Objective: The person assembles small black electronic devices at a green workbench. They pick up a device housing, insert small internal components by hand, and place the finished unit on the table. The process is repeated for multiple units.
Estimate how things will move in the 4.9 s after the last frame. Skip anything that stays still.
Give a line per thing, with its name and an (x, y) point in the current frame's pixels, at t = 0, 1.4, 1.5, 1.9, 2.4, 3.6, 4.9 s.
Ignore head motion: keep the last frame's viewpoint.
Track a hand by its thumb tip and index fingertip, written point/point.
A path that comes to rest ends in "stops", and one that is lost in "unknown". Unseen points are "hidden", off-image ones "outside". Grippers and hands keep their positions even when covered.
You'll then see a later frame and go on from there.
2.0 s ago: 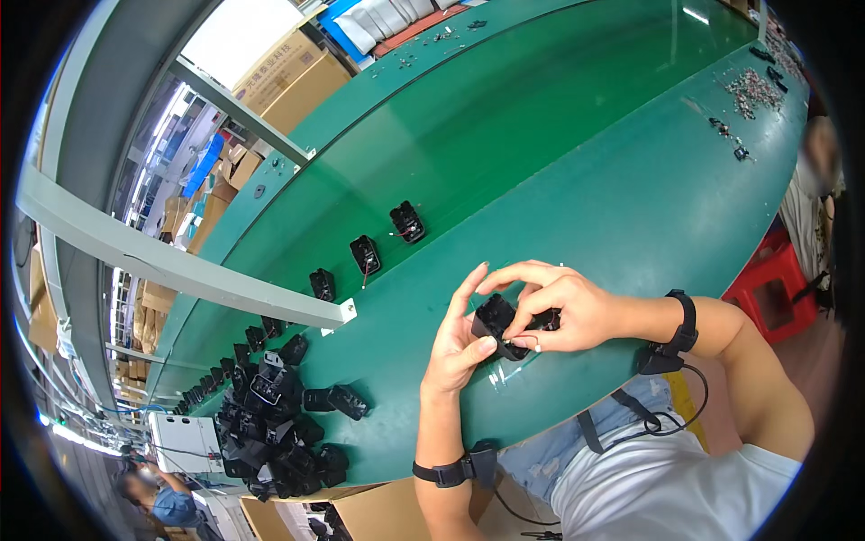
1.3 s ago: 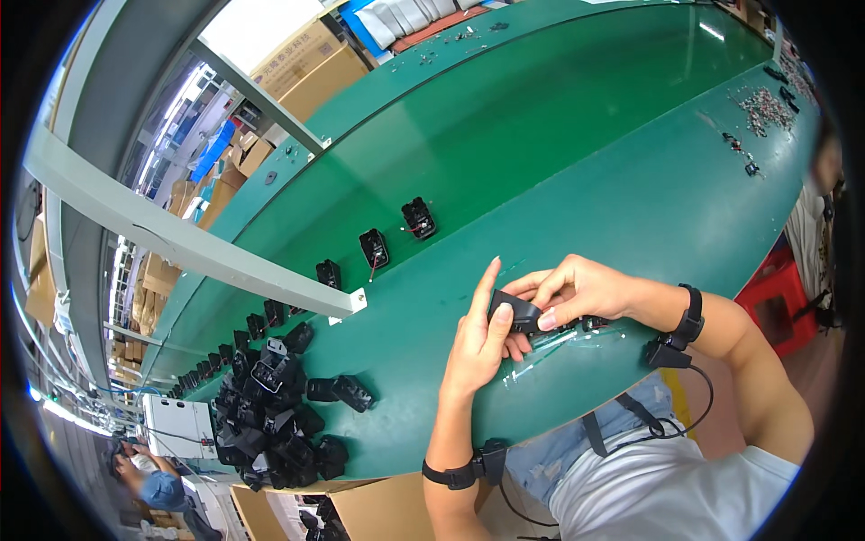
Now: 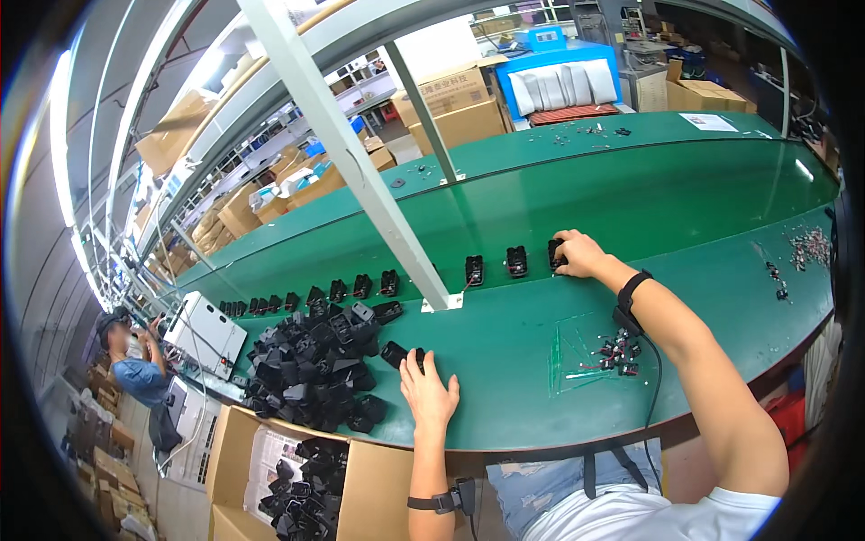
black plastic housing: (557, 253) (523, 262) stops
black plastic housing: (399, 356) (594, 327) (594, 327) (593, 322) (592, 320) (599, 324) (591, 304)
left hand: (450, 380)/(429, 355) (601, 348)/(592, 314) (603, 350)/(593, 316) (599, 344)/(591, 311) (600, 345)/(584, 302) (611, 342)/(593, 286) (607, 315)/(572, 271)
right hand: (559, 274)/(558, 262) (608, 314)/(604, 306) (608, 314)/(606, 305) (608, 320)/(610, 316) (601, 328)/(611, 326) (618, 334)/(618, 333) (605, 307)/(612, 310)

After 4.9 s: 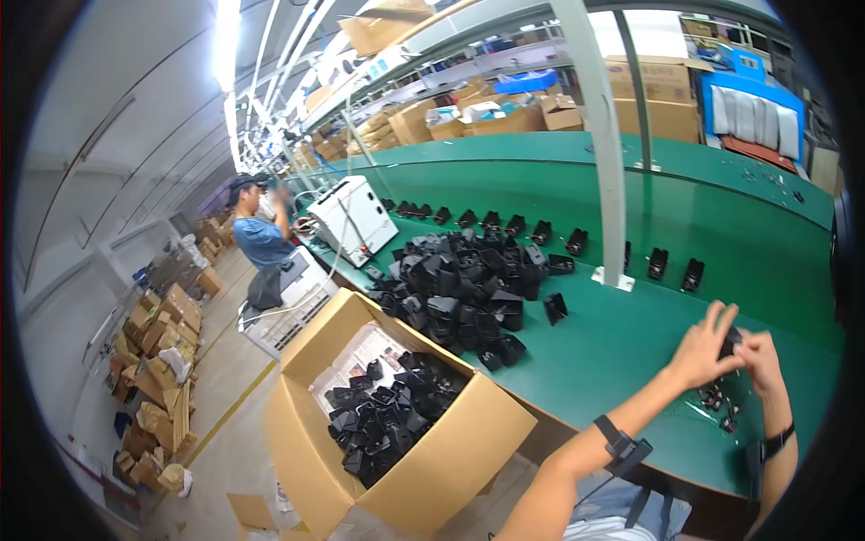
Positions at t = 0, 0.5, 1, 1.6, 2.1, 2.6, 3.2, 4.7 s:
black plastic housing: (730, 344) (721, 284) (702, 280) stops
black plastic housing: (556, 308) (559, 310) (573, 305) (728, 334) (733, 365) (735, 351) stops
left hand: (734, 362)/(727, 305) (561, 318)/(552, 285) (580, 317)/(567, 290) (724, 348)/(726, 307) (731, 382)/(735, 356) (735, 354)/(739, 343) (733, 347)/(738, 345) (737, 350)/(744, 337)
right hand: (737, 354)/(738, 360) (709, 304)/(713, 296) (731, 364)/(731, 352) (734, 374)/(732, 372) (743, 367)/(745, 363) (741, 370)/(742, 373) (740, 368)/(742, 372) (730, 389)/(735, 373)

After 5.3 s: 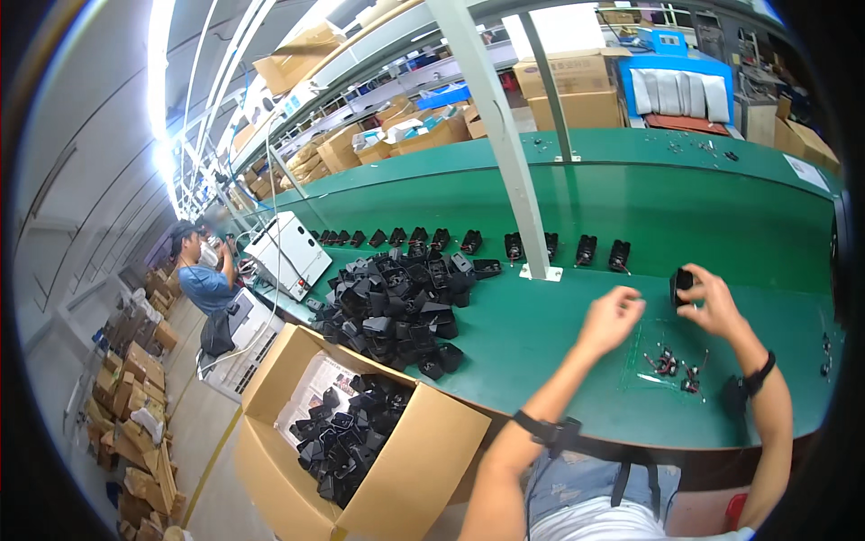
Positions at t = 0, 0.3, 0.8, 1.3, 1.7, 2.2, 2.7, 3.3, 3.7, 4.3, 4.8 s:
black plastic housing: (683, 288) (682, 263) (688, 249) stops
black plastic housing: hidden hidden (456, 270) (638, 305) (683, 301) (693, 299) (694, 296) (678, 288) (691, 300) (704, 295) (707, 295)
small wired component: hidden hidden hidden (657, 354) (689, 331) (696, 322) (699, 320) (682, 332) (691, 333) (692, 329) (685, 335)
left hand: (638, 302)/(632, 292) (483, 298)/(473, 277) (458, 287)/(452, 272) (624, 317)/(615, 300) (666, 323)/(661, 299) (670, 334)/(666, 301) (672, 332)/(669, 301) (659, 309)/(654, 288) (669, 329)/(667, 301) (675, 334)/(678, 301) (675, 336)/(682, 312)
right hand: (685, 318)/(685, 296) (677, 282)/(678, 269) (677, 308)/(675, 287) (653, 367)/(655, 348) (682, 339)/(682, 319) (694, 331)/(697, 312) (697, 328)/(699, 317) (692, 346)/(691, 329) (683, 339)/(689, 328) (695, 335)/(692, 325) (690, 341)/(690, 336)

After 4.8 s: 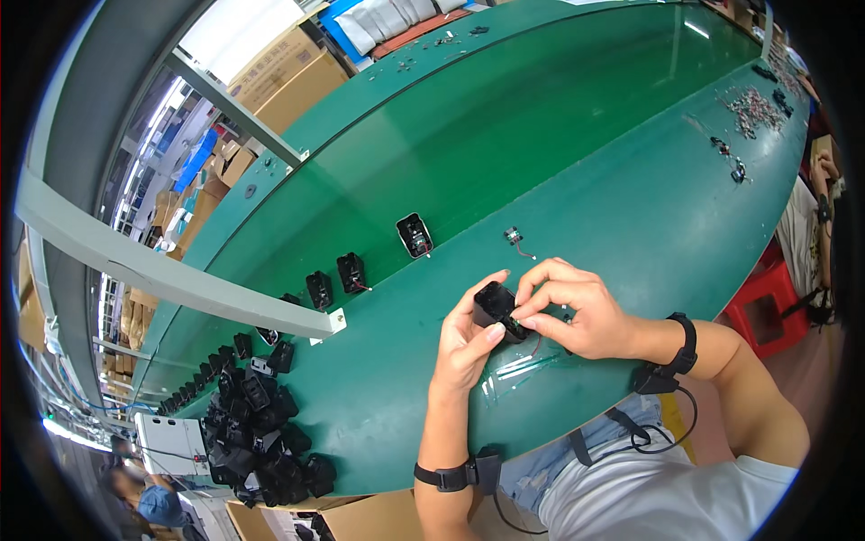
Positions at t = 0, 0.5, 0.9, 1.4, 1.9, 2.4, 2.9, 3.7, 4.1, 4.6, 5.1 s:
black plastic housing: (499, 310) (454, 335) (411, 388) (413, 441) (426, 266) stops
black plastic housing: hidden hidden (313, 475) (313, 475) (313, 475) (332, 462) (426, 359) (482, 305) (482, 320) (490, 317) (484, 312)
small wired component: (514, 235) (514, 235) (514, 235) (514, 235) (514, 235) (519, 234) (523, 233) (501, 291) (503, 332) (504, 329) hidden
left hand: (503, 329)/(500, 276) (511, 317)/(488, 260) (515, 304)/(493, 261) (506, 296)/(481, 250) (367, 397)/(339, 390) (338, 454)/(317, 455) (443, 343)/(417, 342) (463, 307)/(470, 265) (469, 328)/(475, 272) (479, 323)/(487, 273) (478, 308)/(478, 269)
right hand: (528, 323)/(524, 318) (524, 320)/(518, 310) (535, 330)/(518, 306) (532, 320)/(520, 302) (468, 231)/(461, 212) (456, 241)/(441, 223) (523, 243)/(510, 237) (506, 289)/(504, 285) (507, 334)/(514, 330) (508, 330)/(513, 326) (514, 340)/(501, 323)

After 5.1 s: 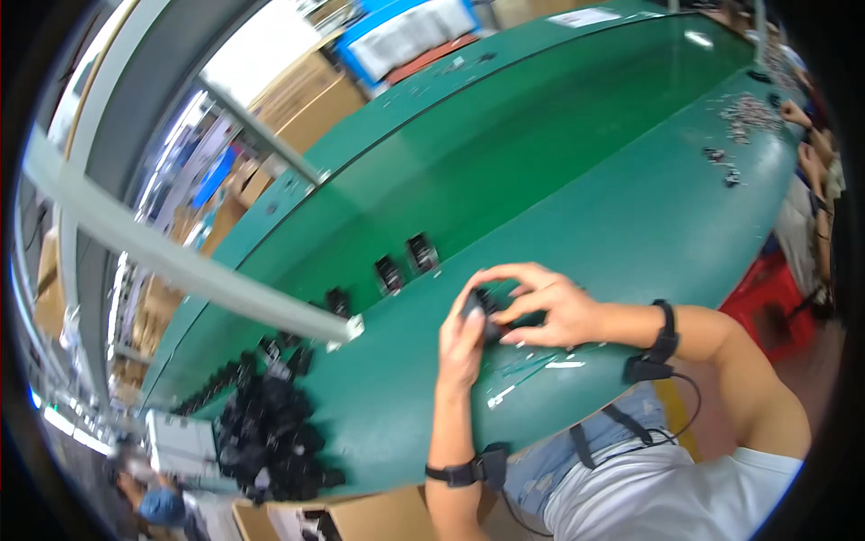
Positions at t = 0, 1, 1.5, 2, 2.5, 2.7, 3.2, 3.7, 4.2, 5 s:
black plastic housing: (482, 314) (466, 220) (456, 219) (432, 238) stops
black plastic housing: hidden hidden hidden (407, 419) (455, 342) (455, 338) (466, 303) (497, 310) stops
small wired component: hidden hidden hidden hidden (504, 313) (510, 307) (508, 301) (523, 276) (524, 293) (515, 293)
left hand: (478, 312)/(478, 280) (335, 437)/(321, 433) (341, 471)/(323, 470) (421, 415)/(398, 405) (468, 344)/(453, 333) (467, 341)/(436, 321) (483, 307)/(454, 288) (515, 320)/(487, 291) (517, 324)/(488, 291) (517, 329)/(490, 293)
right hand: (511, 339)/(498, 323) (461, 240)/(461, 233) (458, 260)/(453, 245) (544, 341)/(535, 321) (518, 310)/(516, 300) (521, 305)/(506, 282) (517, 300)/(515, 293) (525, 284)/(514, 271) (526, 295)/(514, 294) (527, 297)/(507, 277)

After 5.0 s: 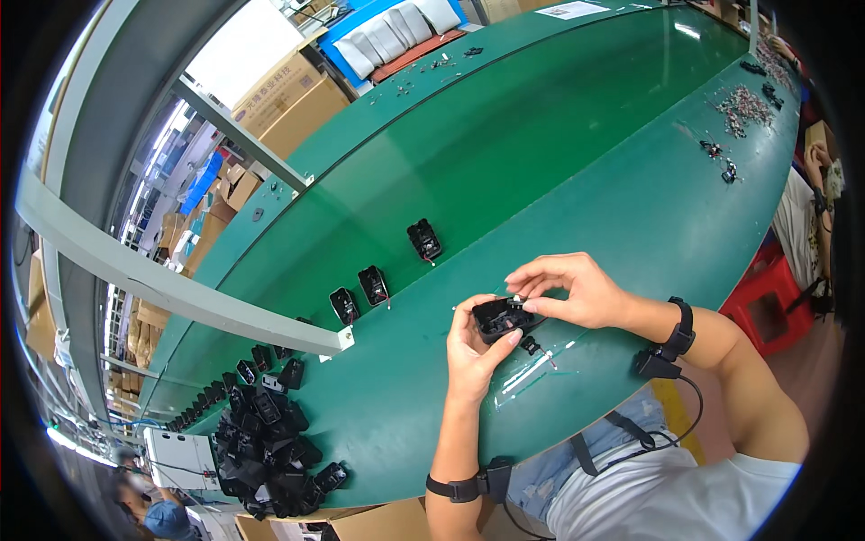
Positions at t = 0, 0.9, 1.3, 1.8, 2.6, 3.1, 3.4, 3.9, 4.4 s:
black plastic housing: (501, 319) (496, 319) (506, 318) (506, 316) (509, 315) (508, 316) (476, 287) (434, 232) (430, 238)
black plastic housing: (330, 477) (330, 477) (330, 477) (330, 477) (330, 477) (330, 477) (330, 477) (328, 472) (424, 372)
small wired component: (519, 299) (522, 315) (519, 325) hidden hidden hidden hidden hidden hidden
left hand: (521, 336)/(492, 297) (503, 333)/(485, 285) (514, 333)/(498, 287) (511, 319)/(499, 285) (490, 310)/(499, 280) (485, 315)/(494, 277) (426, 356)/(411, 340) (354, 467)/(332, 468) (443, 384)/(438, 370)
right hand: (531, 303)/(510, 282) (533, 314)/(526, 308) (532, 327)/(527, 318) (533, 346)/(525, 328) (536, 306)/(536, 320) (534, 309)/(518, 322) (504, 303)/(499, 288) (441, 251)/(441, 233) (482, 315)/(481, 296)

